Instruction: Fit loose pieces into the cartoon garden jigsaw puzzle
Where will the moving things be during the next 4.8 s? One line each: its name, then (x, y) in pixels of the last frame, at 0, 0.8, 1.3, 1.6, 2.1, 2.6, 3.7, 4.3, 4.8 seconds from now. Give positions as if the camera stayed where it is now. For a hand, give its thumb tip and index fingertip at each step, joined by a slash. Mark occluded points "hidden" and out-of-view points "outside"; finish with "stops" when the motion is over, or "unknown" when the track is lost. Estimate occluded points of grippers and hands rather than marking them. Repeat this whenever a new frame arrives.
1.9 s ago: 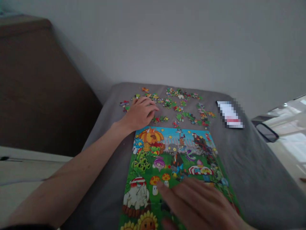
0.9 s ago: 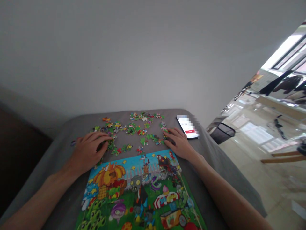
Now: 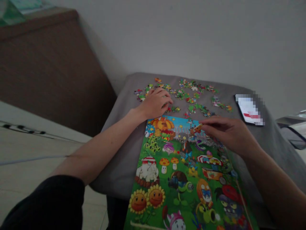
brown and orange puzzle piece: (197, 128) (138, 194) (145, 187) (143, 185) hidden hidden hidden hidden (151, 183)
white patterned puzzle piece: (194, 88) (194, 88) (194, 88) (194, 88) (194, 88) (194, 88) (194, 88) (195, 88) (159, 143)
left hand: (169, 103)/(172, 105) (177, 111)/(181, 113) (177, 111)/(181, 114) (175, 110)/(180, 112) (175, 111)/(179, 112) (174, 107)/(176, 109) (165, 100)/(165, 96) (166, 100)/(166, 99) (167, 102)/(167, 100)
right hand: (202, 128)/(197, 125) (141, 192)/(139, 200) (147, 214)/(144, 198) (141, 228)/(141, 200) (149, 214)/(139, 205) (149, 197)/(142, 183) (214, 106)/(209, 102) (196, 89)/(196, 89) (164, 140)/(161, 141)

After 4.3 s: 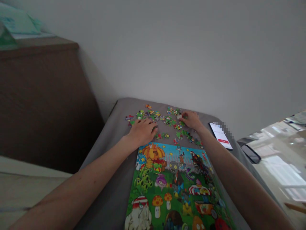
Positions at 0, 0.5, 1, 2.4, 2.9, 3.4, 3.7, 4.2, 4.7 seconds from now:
white patterned puzzle piece: (179, 117) (154, 181) (142, 217) (133, 219) (137, 216) (141, 214) (139, 215) stops
right hand: (180, 118)/(180, 117) (159, 177)/(155, 177) (149, 217)/(138, 219) (132, 228)/(136, 224) (136, 222)/(138, 217) outside/(138, 198) outside/(136, 206) outside/(136, 208) outside/(137, 205)

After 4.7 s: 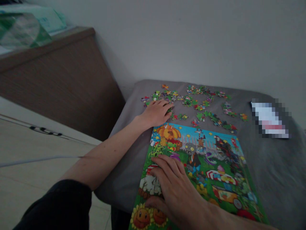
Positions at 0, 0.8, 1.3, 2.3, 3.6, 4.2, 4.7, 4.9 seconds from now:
left hand: (171, 112)/(173, 106) (170, 112)/(173, 106) (170, 113)/(173, 105) (158, 99)/(160, 97) (181, 96)/(180, 90) (200, 96)/(198, 89) (197, 103)/(195, 101) (195, 96)/(194, 90)
right hand: (141, 206)/(149, 171) (142, 212)/(146, 177) (140, 219)/(145, 176) (225, 125)/(217, 121) (218, 126)/(211, 125) (215, 128)/(209, 126) (213, 129)/(206, 128) (213, 129)/(207, 127)

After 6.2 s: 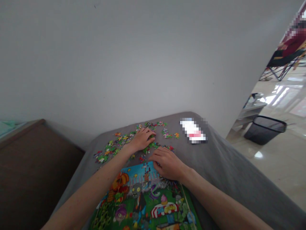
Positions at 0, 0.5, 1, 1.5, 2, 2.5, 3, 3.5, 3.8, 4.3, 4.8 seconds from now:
purple and green puzzle piece: hidden hidden (152, 130) (135, 152) (120, 215) (122, 211) (123, 211) (123, 213) (123, 213) (123, 214) (121, 208)
left hand: (154, 138)/(155, 134) (153, 131)/(152, 127) (156, 132)/(155, 128) (134, 151)/(135, 151) (122, 207)/(122, 210) (122, 204)/(121, 207) (123, 205)/(118, 200) (122, 210)/(117, 204) (122, 209)/(118, 203) (120, 212)/(116, 208) (120, 200)/(116, 198)
right hand: (153, 162)/(149, 162) (164, 146)/(160, 142) (170, 140)/(167, 137) (173, 137)/(169, 135) (159, 158)/(160, 158) (157, 163)/(157, 162) (154, 168)/(153, 168) (151, 174)/(149, 175) (149, 178)/(146, 178) (147, 179)/(146, 179) (140, 194)/(138, 197)

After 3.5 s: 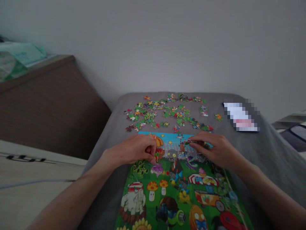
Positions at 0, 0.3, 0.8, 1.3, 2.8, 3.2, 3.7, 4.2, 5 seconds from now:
left hand: (155, 164)/(150, 158) (154, 163)/(150, 158) (154, 165)/(150, 160) (153, 156)/(150, 153) (158, 159)/(146, 152) (155, 163)/(146, 156) stops
right hand: (192, 144)/(188, 143) (190, 146)/(186, 146) (190, 147)/(185, 147) (185, 158)/(180, 159) (172, 162)/(167, 157) (163, 178)/(155, 172) (164, 178)/(157, 172) (167, 179)/(164, 176) (167, 179)/(164, 178)

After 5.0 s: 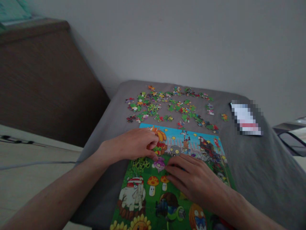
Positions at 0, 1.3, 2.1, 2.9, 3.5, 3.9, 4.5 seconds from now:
purple and pink puzzle piece: hidden hidden hidden (139, 109) (158, 135) (160, 164) (158, 165)
left hand: (156, 159)/(148, 149) (158, 157)/(147, 151) (150, 117)/(149, 116) (145, 111)/(141, 109) (158, 136)/(156, 138) (159, 165)/(161, 165) (155, 169)/(156, 162)
right hand: (168, 175)/(164, 173) (165, 177)/(162, 175) (196, 141)/(188, 137) (199, 134)/(192, 134) (197, 137)/(190, 137) (196, 138)/(188, 137) (196, 139)/(187, 138)

